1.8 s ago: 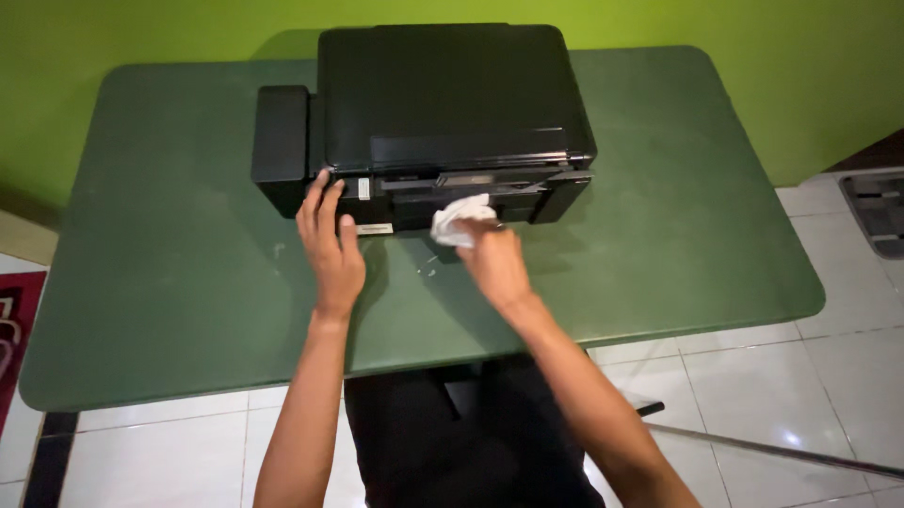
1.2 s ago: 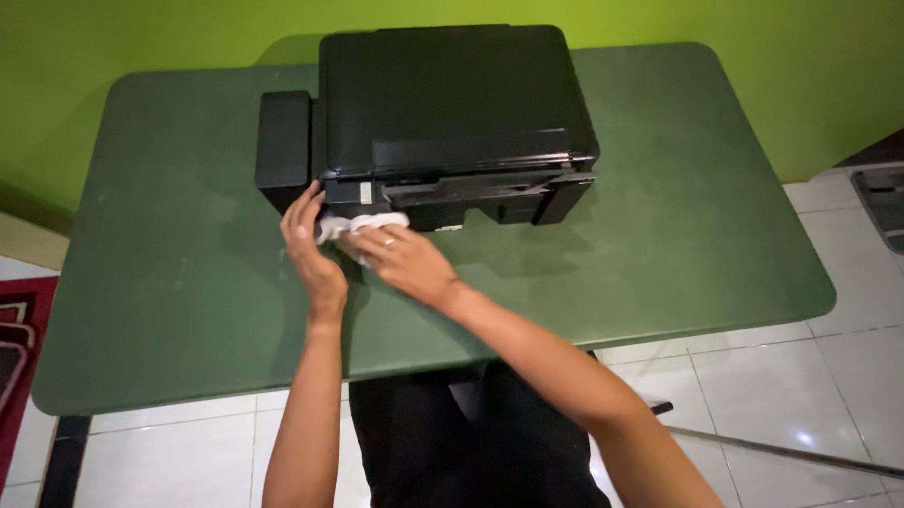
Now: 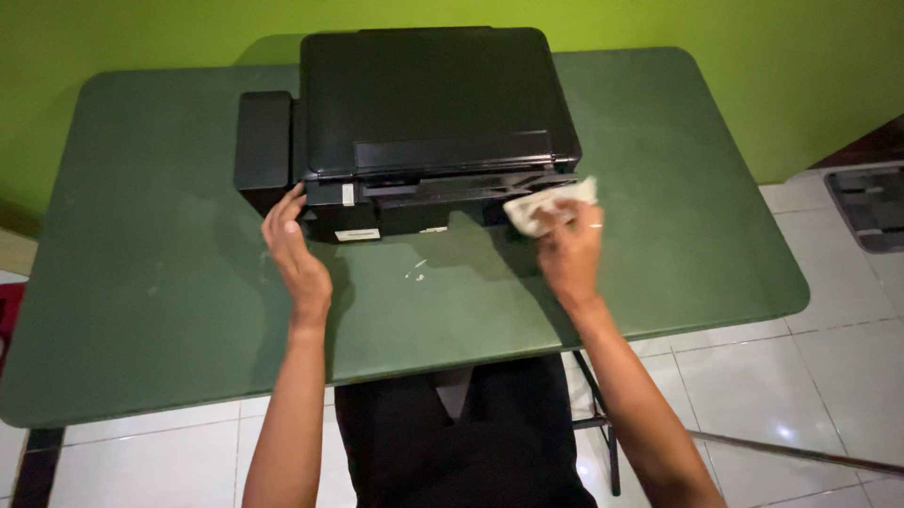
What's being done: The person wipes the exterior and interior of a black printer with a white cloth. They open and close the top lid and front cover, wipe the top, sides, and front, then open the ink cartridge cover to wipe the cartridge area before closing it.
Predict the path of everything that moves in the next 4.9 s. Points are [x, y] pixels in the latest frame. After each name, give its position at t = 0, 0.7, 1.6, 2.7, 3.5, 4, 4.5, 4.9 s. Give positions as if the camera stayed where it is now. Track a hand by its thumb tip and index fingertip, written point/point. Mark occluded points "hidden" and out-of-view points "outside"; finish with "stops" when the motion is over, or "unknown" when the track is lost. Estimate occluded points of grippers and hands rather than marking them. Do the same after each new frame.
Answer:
white cloth: [551, 206] [643, 186] [590, 240] stops
left hand: [287, 220]/[307, 199] [291, 221]/[307, 198] [309, 213]/[300, 192] [383, 200]/[372, 185] [383, 208]/[372, 198] [385, 215]/[374, 190] [426, 179]/[422, 163] [424, 197]/[419, 185]
right hand: [553, 232]/[539, 209] [624, 219]/[630, 194] [592, 207]/[588, 189] [537, 184]/[545, 172] [531, 197]/[535, 186] [527, 199]/[532, 175] [508, 169]/[512, 158] [500, 190]/[501, 181]

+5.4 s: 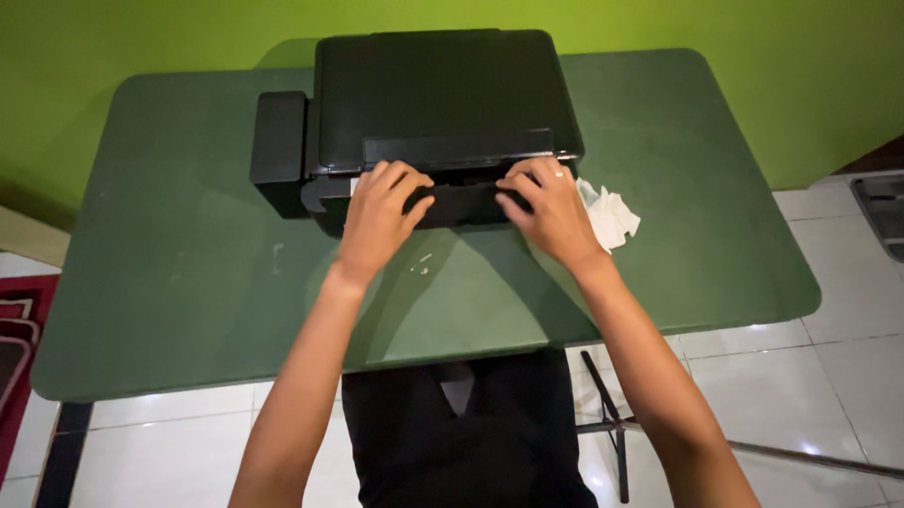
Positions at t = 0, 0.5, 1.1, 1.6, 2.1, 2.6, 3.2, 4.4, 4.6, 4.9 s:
white cloth: [605, 216] [605, 216] [605, 216] [605, 216] [605, 216] [592, 201] [662, 209] stops
printer ink tank unit with cover: [278, 147] [278, 147] [278, 147] [278, 147] [278, 147] [278, 147] [278, 147] [323, 238] [337, 246] [338, 240]
left hand: [432, 204]/[427, 184] [366, 157]/[362, 134] [367, 178]/[361, 167] [368, 199]/[368, 185] [346, 82]/[342, 56] [350, 50]/[342, 39] [350, 49]/[342, 38] [315, 104]/[291, 97] [314, 110]/[289, 111] [314, 98]/[317, 93]
right hand: [502, 200]/[504, 186] [554, 163]/[559, 132] [557, 162]/[561, 154] [551, 189]/[554, 171] [521, 211]/[599, 177] [598, 237]/[590, 217] [581, 222]/[608, 197] [532, 151]/[563, 124] [540, 144]/[561, 122] [469, 190]/[521, 163]

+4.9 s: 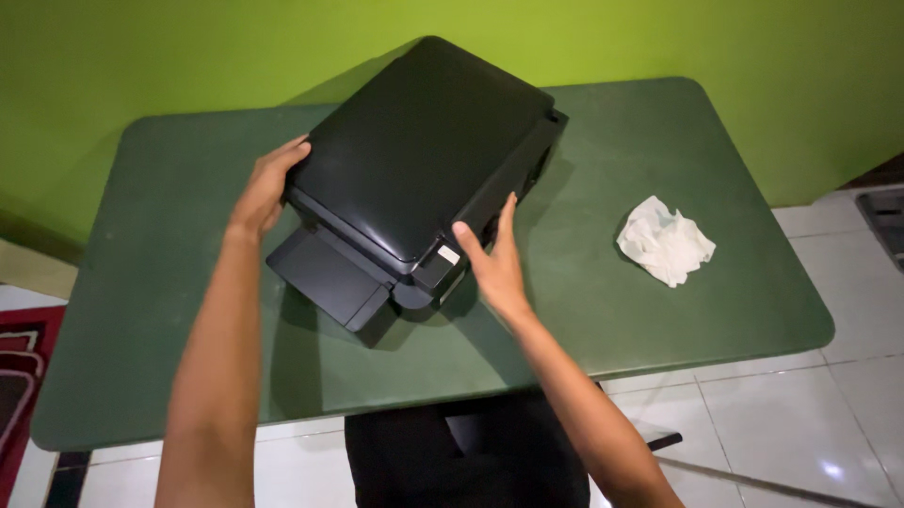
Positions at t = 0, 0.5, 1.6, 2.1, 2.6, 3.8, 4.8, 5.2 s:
printer ink tank unit with cover: [331, 282] [356, 295] [453, 303] [466, 273] [462, 278] [466, 298] [460, 290] [460, 290]
left hand: [306, 143]/[310, 136] [310, 166]/[314, 149] [351, 219]/[328, 197] [363, 191]/[340, 172] [359, 226]/[330, 206] [418, 332]/[402, 273] [425, 333]/[401, 285] [423, 339]/[392, 286]
right hand: [460, 231]/[513, 199] [476, 218]/[518, 179] [520, 174]/[518, 141] [528, 144]/[521, 115] [553, 169]/[567, 139] [508, 322]/[519, 264] [506, 325]/[521, 294] [550, 292]/[565, 264]

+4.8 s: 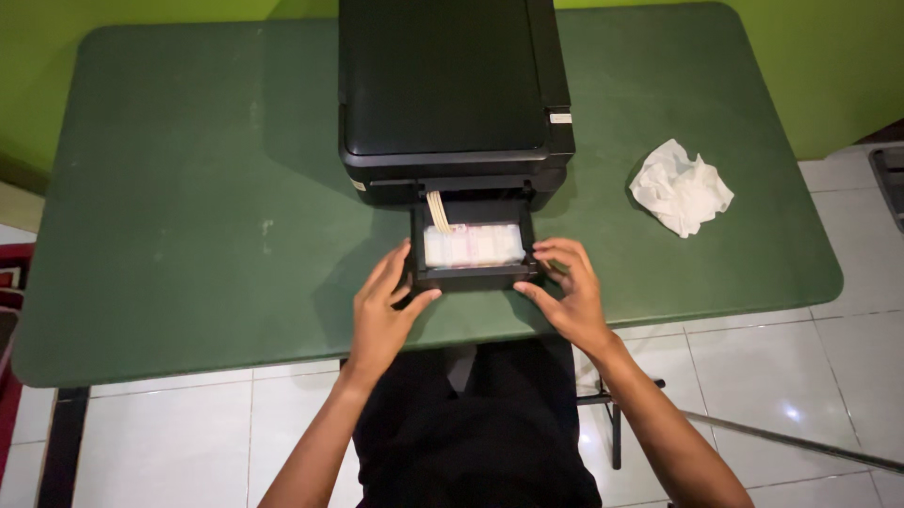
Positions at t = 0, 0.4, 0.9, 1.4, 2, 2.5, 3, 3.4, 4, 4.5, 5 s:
white cloth: [681, 188] [681, 188] [663, 171] [511, 151] [390, 142] [644, 166] [649, 208] [649, 208] [649, 208] [654, 184] [452, 110]
left hand: [436, 291]/[411, 239] [432, 297]/[400, 240] [431, 301]/[405, 244] [431, 312]/[391, 265] [435, 322]/[432, 305] [438, 333]/[436, 318] [437, 331]/[434, 313] [434, 327]/[423, 307] [426, 324]/[408, 304] [366, 251]/[363, 253] [377, 261]/[371, 259]
right hand: [519, 286]/[538, 254] [568, 253]/[587, 224] [669, 189]/[674, 177] [525, 207]/[501, 183] [430, 178]/[377, 156] [644, 190]/[644, 168] [561, 292]/[573, 272] [518, 320]/[523, 294] [560, 285]/[568, 268] [656, 194]/[668, 190] [435, 150]/[435, 105]

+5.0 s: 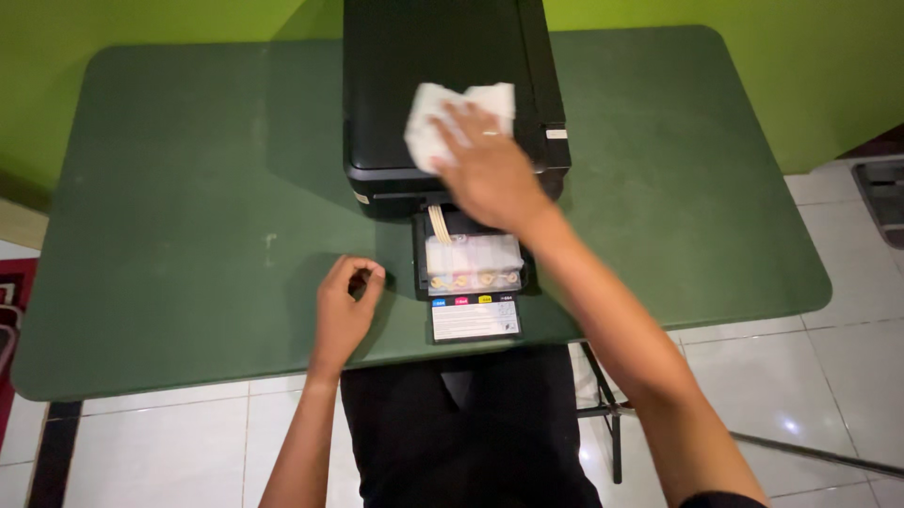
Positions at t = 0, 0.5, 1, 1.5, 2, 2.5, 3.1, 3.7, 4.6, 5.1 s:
white cloth: [455, 124] [447, 105] [403, 79] outside outside [497, 86] outside [425, 88] [363, 123] [523, 158]
left hand: [380, 273]/[374, 270] [387, 277]/[379, 273] [389, 279]/[383, 276] [390, 278]/[385, 275] [390, 276]/[384, 272] [389, 278]/[380, 274] [390, 281]/[384, 276] [393, 275]/[386, 269] [394, 275]/[386, 271] [398, 280]/[392, 278]
right hand: [438, 163]/[437, 119] [444, 145]/[427, 106] [388, 120]/[381, 81] outside [388, 13]/outside [491, 135]/[480, 93] [445, 4]/outside [438, 135]/[410, 102] [369, 169]/[343, 149] [559, 202]/[501, 172]

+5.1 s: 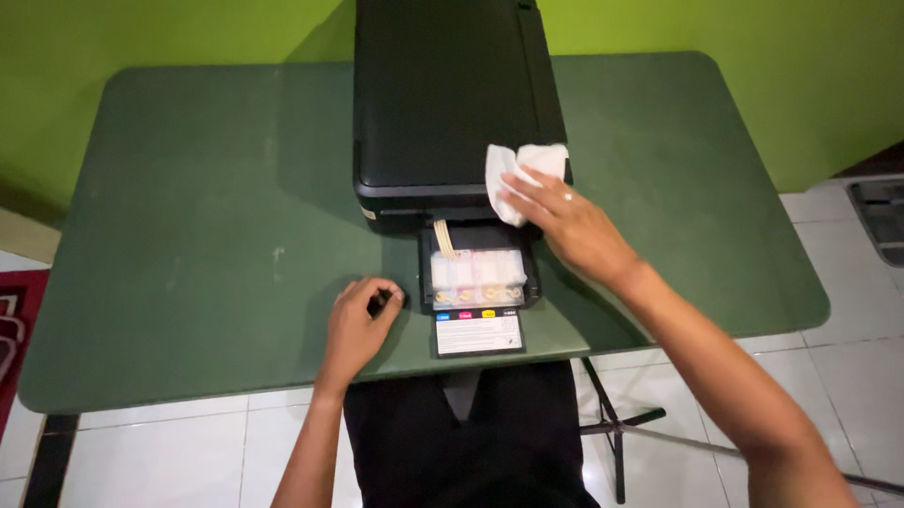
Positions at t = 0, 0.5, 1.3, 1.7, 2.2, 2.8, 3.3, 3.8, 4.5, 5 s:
white cloth: [523, 179] [469, 240] [492, 246] [540, 229] [459, 224] [544, 219] [541, 286] [490, 260] [519, 268] [465, 283]
left hand: [399, 296]/[393, 294] [434, 308]/[413, 259] [435, 306]/[426, 262] [437, 306]/[426, 263] [435, 305]/[425, 261] [437, 306]/[425, 261] [440, 307]/[426, 262] [440, 307]/[426, 262] [441, 308]/[427, 263] [442, 310]/[412, 261]
right hand: [556, 220]/[501, 192] [479, 268]/[447, 236] [498, 263]/[475, 239] [551, 251]/[528, 224] [466, 253]/[448, 223] [542, 238]/[528, 220] [547, 288]/[535, 272] [480, 290]/[466, 273] [492, 305]/[470, 285] [463, 294]/[464, 278]

